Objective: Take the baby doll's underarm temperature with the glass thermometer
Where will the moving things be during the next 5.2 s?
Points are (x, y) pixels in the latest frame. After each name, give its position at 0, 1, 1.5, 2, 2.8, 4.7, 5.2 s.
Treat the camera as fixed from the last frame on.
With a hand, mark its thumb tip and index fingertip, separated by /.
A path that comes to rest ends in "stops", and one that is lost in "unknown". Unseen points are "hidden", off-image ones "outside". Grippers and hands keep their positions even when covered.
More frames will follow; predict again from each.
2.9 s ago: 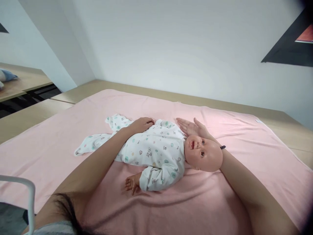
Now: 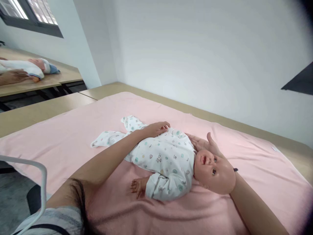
white patterned baby top with snaps: (167, 159) (167, 159) (167, 159) (167, 159) (167, 159) (167, 160) (166, 167)
right hand: (208, 139)/(188, 138) (210, 134)/(189, 133) (208, 133)/(187, 133) (209, 133)/(189, 134) (210, 139)/(191, 137) outside/(186, 205) (192, 172)/(185, 166)

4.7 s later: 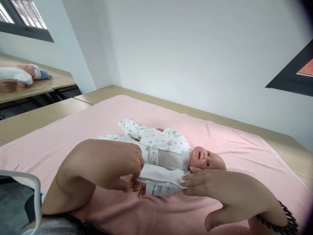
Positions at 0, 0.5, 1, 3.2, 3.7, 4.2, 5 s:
white patterned baby top with snaps: (165, 158) (164, 165) stops
right hand: (211, 234)/(183, 196) (187, 167)/(181, 162) (187, 153)/(184, 138) (175, 149)/(177, 155) (178, 147)/(180, 150) (193, 135)/(192, 139) (204, 127)/(203, 125)

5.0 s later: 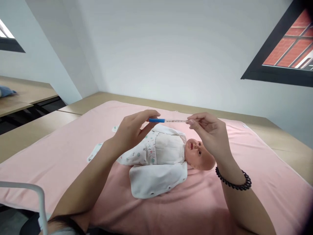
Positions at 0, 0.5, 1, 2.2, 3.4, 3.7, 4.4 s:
glass thermometer with blue end: (169, 121) (171, 119) (171, 122) (262, 103) (254, 101) (219, 107) (194, 124)
left hand: (156, 122)/(158, 116) (155, 120)/(155, 118) (155, 120)/(155, 116) (151, 126)/(149, 123) (150, 128)/(153, 120) (152, 143)/(157, 138) (162, 144)/(165, 148)
right hand: (190, 121)/(190, 120) (195, 121)/(193, 118) (194, 122)/(193, 121) (222, 113)/(220, 120) (230, 112)/(231, 115) (231, 114)/(234, 116) (204, 126)/(207, 127)

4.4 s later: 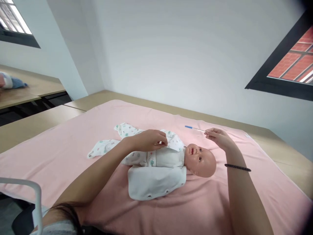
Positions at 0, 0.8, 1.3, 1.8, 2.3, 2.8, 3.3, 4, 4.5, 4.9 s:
glass thermometer with blue end: (196, 129) (190, 141) stops
white patterned baby top with snaps: (160, 166) (160, 163) (162, 159) (164, 156) (164, 158) (162, 160) stops
right hand: (206, 132)/(209, 132) (186, 182)/(181, 185) (189, 166)/(181, 169) (181, 149)/(180, 151) (187, 146)/(186, 151) (186, 148)/(184, 150) (183, 148)/(181, 150) (186, 150)/(180, 150) (185, 150)/(182, 148) (187, 150)/(182, 144)

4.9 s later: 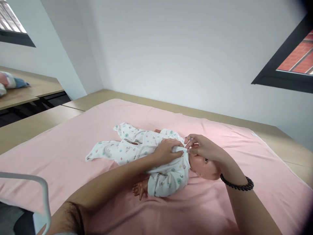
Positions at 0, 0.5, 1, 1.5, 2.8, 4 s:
left hand: (183, 153)/(185, 151) (182, 154)/(185, 152) (167, 150)/(169, 151) (167, 152)/(171, 153) (169, 152)/(170, 153) (154, 153)/(159, 153)
right hand: (192, 151)/(185, 145) (188, 148)/(186, 145) (177, 150)/(172, 152) (176, 152)/(179, 157) (178, 150)/(181, 156) (166, 161)/(162, 160)

